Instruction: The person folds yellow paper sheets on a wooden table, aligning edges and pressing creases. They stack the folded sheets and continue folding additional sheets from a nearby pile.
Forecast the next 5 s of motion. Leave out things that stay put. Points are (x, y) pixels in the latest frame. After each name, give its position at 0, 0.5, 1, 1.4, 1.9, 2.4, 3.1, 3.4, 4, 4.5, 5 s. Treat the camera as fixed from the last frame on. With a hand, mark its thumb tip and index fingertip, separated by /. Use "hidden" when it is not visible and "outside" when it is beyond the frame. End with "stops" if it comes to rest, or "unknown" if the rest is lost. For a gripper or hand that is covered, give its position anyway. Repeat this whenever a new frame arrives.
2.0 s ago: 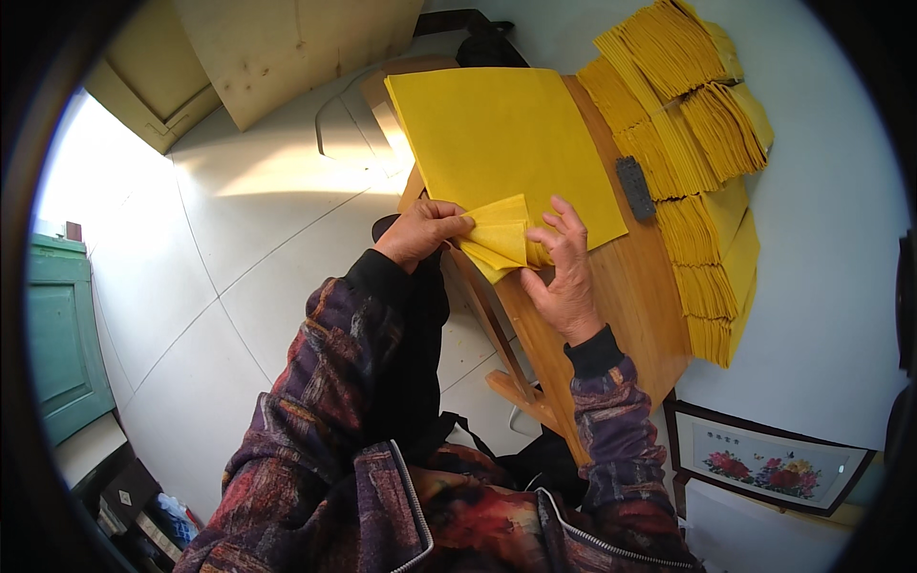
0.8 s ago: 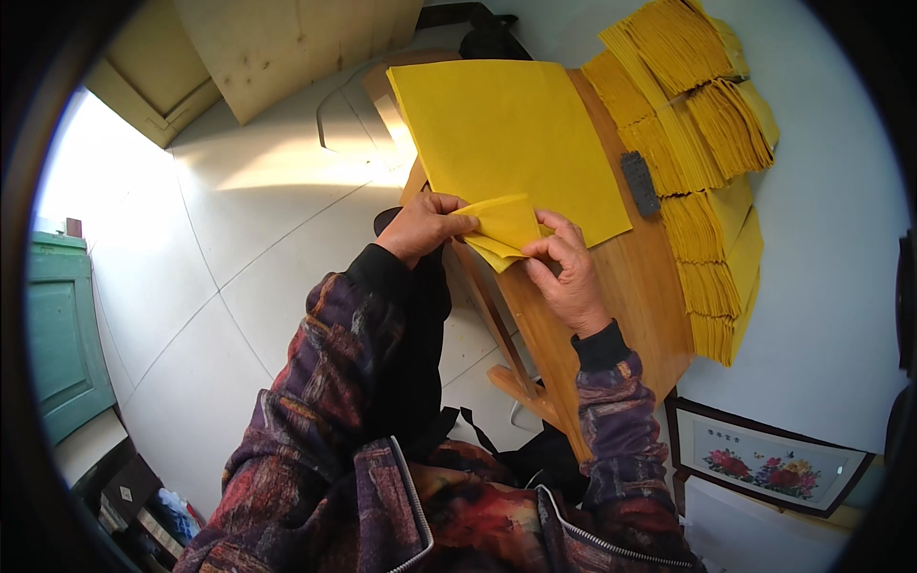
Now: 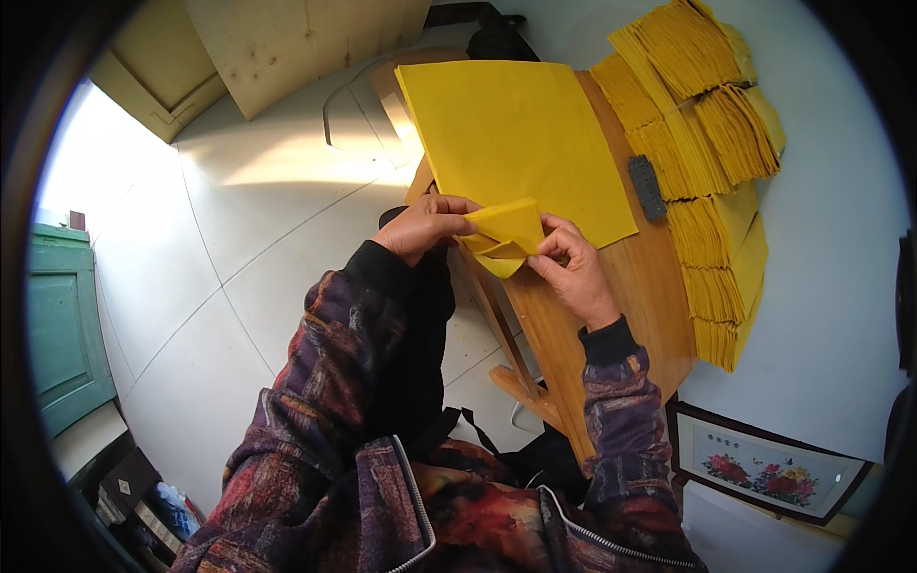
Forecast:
right hand: (530, 258)/(539, 257) (539, 261)/(548, 231) (527, 269)/(533, 266) (525, 265)/(535, 263) (527, 258)/(536, 257) (529, 271)/(532, 254) (640, 206)/(645, 202) (631, 211)/(633, 213) (532, 275)/(535, 270) (531, 266)/(541, 264) (535, 267)/(536, 251)

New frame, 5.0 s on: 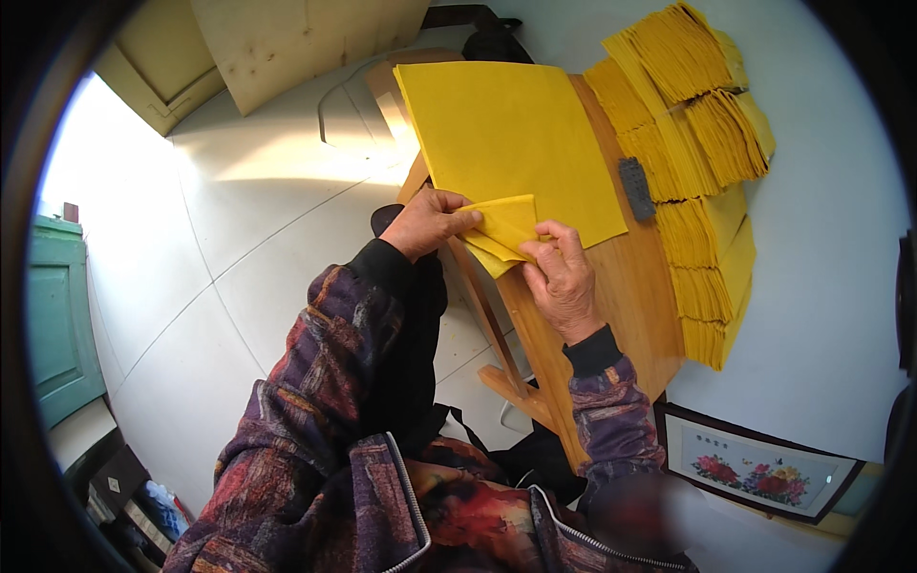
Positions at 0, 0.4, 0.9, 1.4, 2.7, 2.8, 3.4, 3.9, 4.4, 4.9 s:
left hand: (479, 217)/(481, 219) (479, 218)/(483, 221) (478, 215)/(483, 222) (479, 213)/(482, 221) (463, 247)/(486, 222) (464, 247)/(486, 222) (479, 235)/(485, 224) (479, 225)/(483, 220) (474, 227)/(483, 224) (482, 222)/(484, 219)

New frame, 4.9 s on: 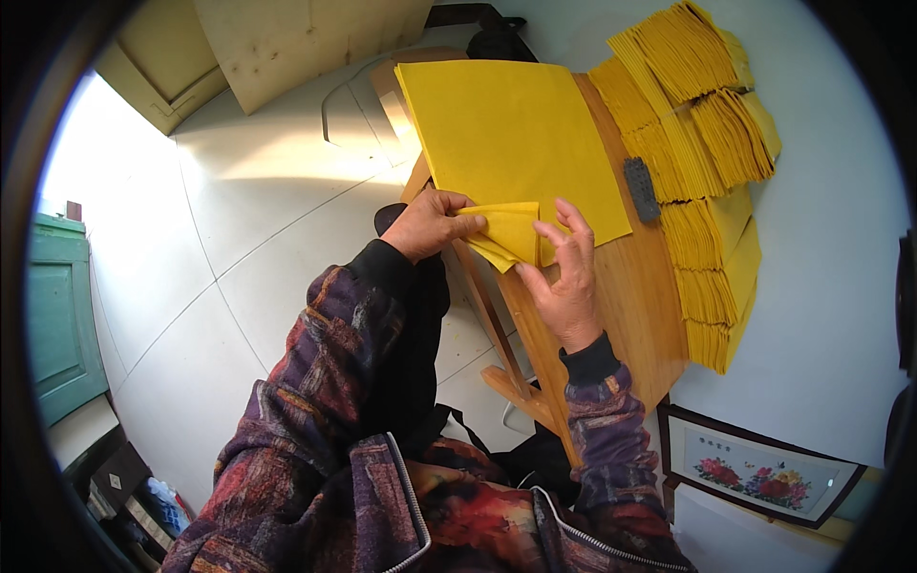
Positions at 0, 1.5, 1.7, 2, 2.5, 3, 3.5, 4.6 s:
batch of yellow paper sheets: (512, 153) (511, 159) (511, 156) (516, 156) (536, 160) (587, 312) (604, 348) (595, 333)
left hand: (484, 222)/(487, 219) (473, 237)/(480, 230) (474, 235)/(477, 230) (469, 235)/(477, 227) (454, 224)/(456, 152) (444, 203)/(449, 137) (425, 170)/(426, 116) (434, 178)/(435, 146)
right hand: (523, 264)/(533, 243) (520, 254)/(536, 227) (512, 258)/(536, 211) (516, 259)/(523, 234) (540, 265)/(550, 256) (553, 407)/(562, 402) (563, 426)/(575, 422) (572, 432)/(584, 434)

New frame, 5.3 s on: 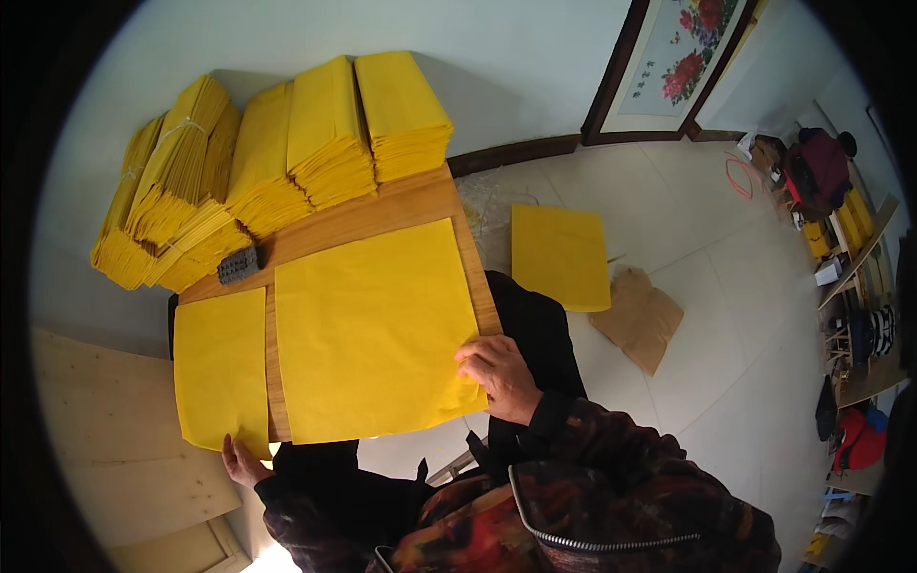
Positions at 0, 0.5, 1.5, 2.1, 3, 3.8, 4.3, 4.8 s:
left hand: (233, 439)/(225, 433) (220, 431)/(214, 431) (276, 442)/(260, 433) (280, 444)/(266, 434) (280, 444)/(269, 435) (277, 443)/(266, 434) (278, 444)/(268, 436) (289, 445)/(278, 440)

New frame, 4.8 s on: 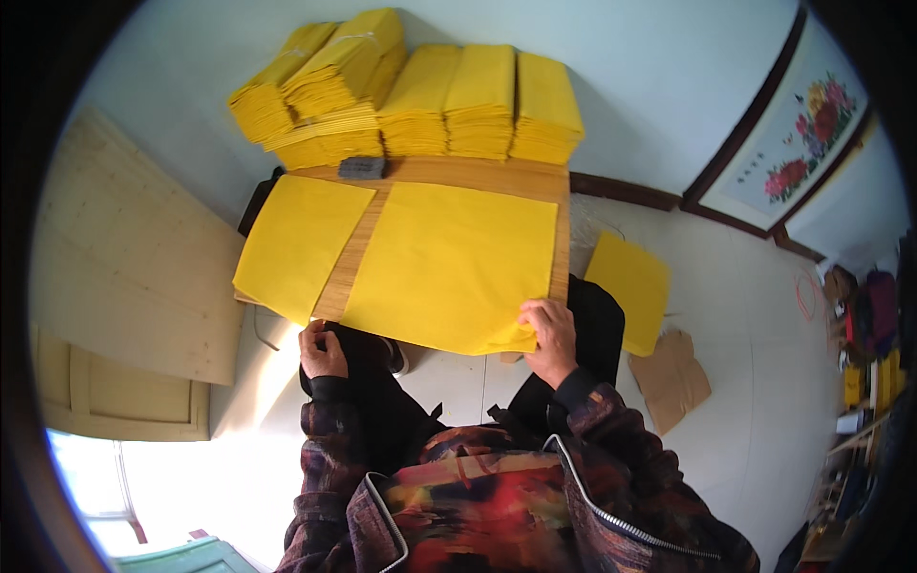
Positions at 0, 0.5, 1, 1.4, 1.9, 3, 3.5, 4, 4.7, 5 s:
left hand: (327, 334)/(320, 324) (314, 329)/(307, 318) (313, 325)/(306, 314) (313, 326)/(304, 314) (300, 327)/(292, 314) (408, 343)/(410, 308) (401, 336)/(402, 304) (413, 340)/(413, 310) (421, 329)/(421, 322) (442, 340)/(429, 317)
right hand: (522, 332)/(526, 322) (520, 335)/(519, 323) (520, 335)/(517, 325) (519, 334)/(516, 322) (519, 336)/(515, 323) (553, 311)/(547, 305) (545, 317)/(539, 313) (511, 346)/(510, 327) (512, 329)/(512, 327) (510, 324)/(510, 321)

